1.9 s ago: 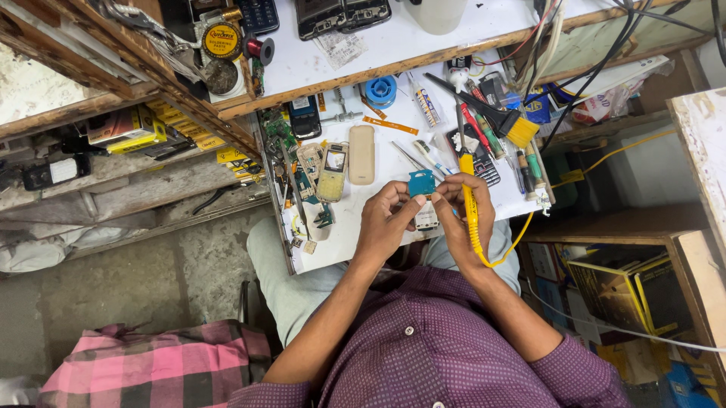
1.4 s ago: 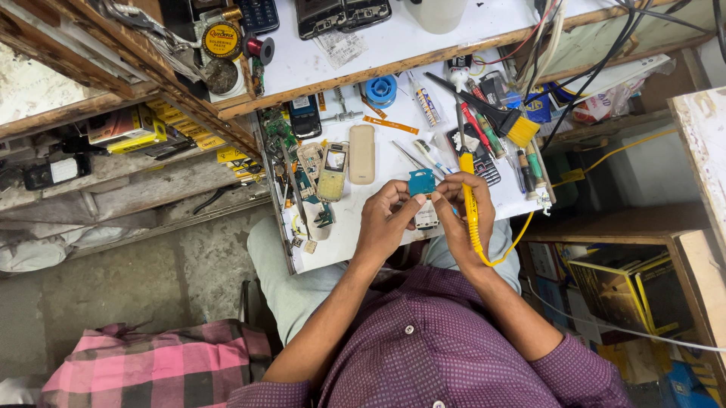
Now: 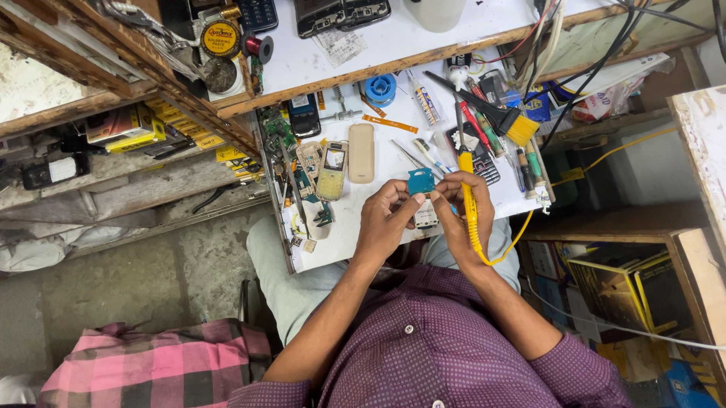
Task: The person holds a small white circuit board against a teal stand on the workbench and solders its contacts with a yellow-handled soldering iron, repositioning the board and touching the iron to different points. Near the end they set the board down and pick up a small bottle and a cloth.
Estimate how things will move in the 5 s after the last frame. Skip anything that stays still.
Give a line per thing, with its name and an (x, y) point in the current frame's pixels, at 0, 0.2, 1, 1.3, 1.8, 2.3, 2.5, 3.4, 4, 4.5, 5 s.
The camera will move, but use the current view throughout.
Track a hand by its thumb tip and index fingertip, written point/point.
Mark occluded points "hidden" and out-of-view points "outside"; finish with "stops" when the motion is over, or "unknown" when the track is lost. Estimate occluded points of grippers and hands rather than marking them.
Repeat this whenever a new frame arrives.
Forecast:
yellow-handled soldering iron: (467, 186) (468, 186) (467, 185) (466, 185) (466, 185) (465, 185) (465, 185) (466, 186) (467, 186) (509, 197) (532, 209)
teal and white phone circuit board: (423, 196) (423, 196) (423, 195) (421, 196) (422, 195) (421, 195) (421, 194) (421, 195) (413, 195) (393, 200) (393, 194)
left hand: (424, 193)/(422, 191) (424, 193)/(423, 189) (422, 193)/(421, 191) (422, 194)/(420, 192) (422, 193)/(420, 190) (422, 192)/(422, 189) (421, 192)/(421, 188) (422, 194)/(420, 191) (413, 191)/(413, 190) (394, 195)/(393, 196) (393, 190)/(391, 192)
right hand: (429, 185)/(444, 165) (428, 186)/(444, 164) (428, 186)/(443, 165) (427, 185)/(443, 165) (428, 187)/(444, 165) (427, 185)/(443, 163) (426, 185)/(442, 163) (426, 186)/(444, 163) (439, 175)/(445, 159) (497, 189)/(502, 170) (513, 204)/(526, 193)

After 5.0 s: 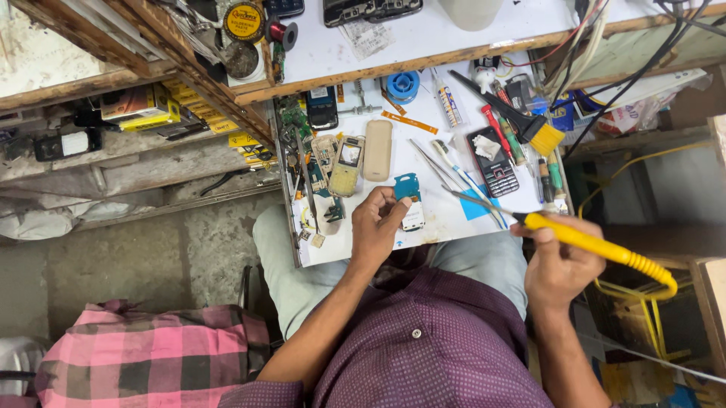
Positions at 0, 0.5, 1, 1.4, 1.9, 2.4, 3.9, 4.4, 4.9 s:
yellow-handled soldering iron: (558, 230) (499, 265) (491, 262) stops
right hand: (539, 223)/(553, 213) (478, 251)/(487, 244) (470, 250)/(479, 242) stops

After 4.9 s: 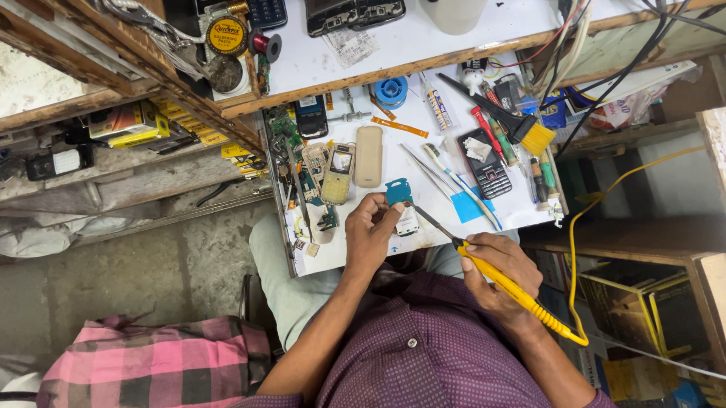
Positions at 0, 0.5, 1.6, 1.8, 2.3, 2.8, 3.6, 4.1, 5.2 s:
yellow-handled soldering iron: (484, 267) (484, 269) (483, 268) (483, 268) (506, 243) (473, 207) stops
teal and white phone circuit board: (402, 206) (401, 207) (403, 206) (403, 206) (404, 208) (417, 209) stops
right hand: (462, 254)/(471, 247) (462, 254)/(471, 246) (462, 253)/(471, 246) (461, 253)/(470, 245) (486, 233)/(503, 221) (434, 205)/(451, 188) (434, 200)/(453, 185) (434, 199)/(452, 185) (429, 203)/(450, 187)

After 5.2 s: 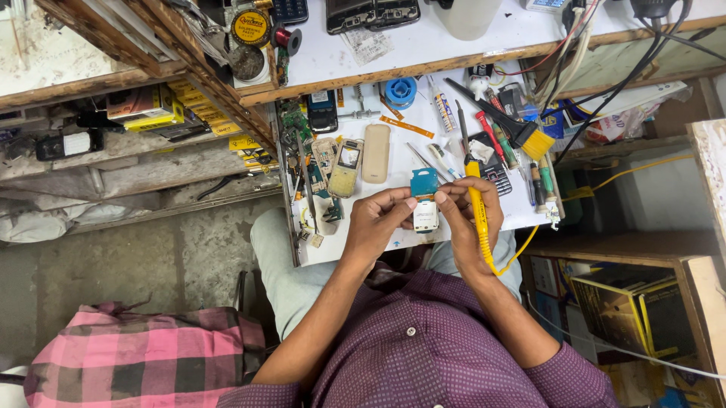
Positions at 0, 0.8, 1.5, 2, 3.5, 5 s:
yellow-handled soldering iron: (475, 195) (474, 198) (511, 233) (489, 248) (477, 247) (478, 246)
teal and white phone circuit board: (424, 199) (422, 201) (402, 195) stops
left hand: (413, 202)/(418, 194) (409, 201)/(414, 195) (391, 196)/(394, 191) stops
right hand: (437, 192)/(457, 178) (446, 190)/(455, 178) (485, 221)/(497, 209) (467, 235)/(478, 229) (453, 233)/(464, 228) (454, 232)/(466, 226)

